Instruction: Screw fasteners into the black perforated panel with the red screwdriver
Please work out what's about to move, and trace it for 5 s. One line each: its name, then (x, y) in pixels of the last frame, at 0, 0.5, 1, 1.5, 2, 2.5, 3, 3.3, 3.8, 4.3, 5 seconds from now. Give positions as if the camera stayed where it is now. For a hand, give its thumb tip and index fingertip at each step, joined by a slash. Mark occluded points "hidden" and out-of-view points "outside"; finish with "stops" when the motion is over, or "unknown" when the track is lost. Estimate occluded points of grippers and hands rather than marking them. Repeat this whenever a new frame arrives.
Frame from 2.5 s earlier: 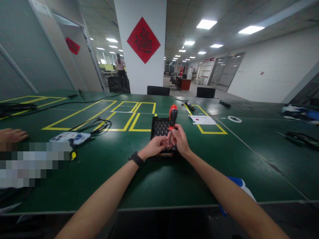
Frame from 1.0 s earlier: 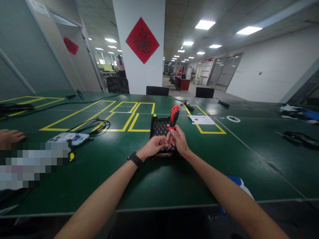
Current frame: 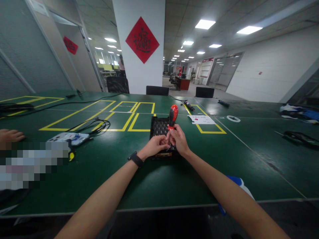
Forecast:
red and black screwdriver: (172, 122) (180, 117) (185, 132) stops
left hand: (171, 147)/(169, 145) (168, 140)/(170, 139) (161, 138)/(164, 141) (161, 139)/(164, 142) (161, 139)/(164, 142) (161, 139)/(164, 142) (161, 139)/(164, 142) (161, 139)/(164, 142) (161, 139)/(164, 142) (161, 139)/(164, 142) (170, 144)/(171, 147)
right hand: (172, 130)/(169, 127) (180, 124)/(177, 124) (185, 135)/(188, 134) (173, 137)/(169, 135) (173, 140)/(169, 137) (173, 140)/(170, 141) (174, 142)/(170, 142) (174, 142)/(171, 143) (171, 152)/(170, 150) (170, 152)/(170, 151) (184, 133)/(187, 133)

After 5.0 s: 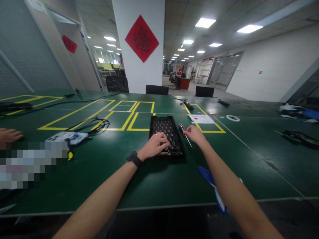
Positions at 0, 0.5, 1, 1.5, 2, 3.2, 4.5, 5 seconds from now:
red and black screwdriver: (184, 132) (189, 118) (178, 122) (179, 123) (178, 123) (175, 122) stops
right hand: (183, 132)/(186, 132) (187, 121)/(181, 127) (177, 128)/(171, 127) (175, 130)/(173, 129) stops

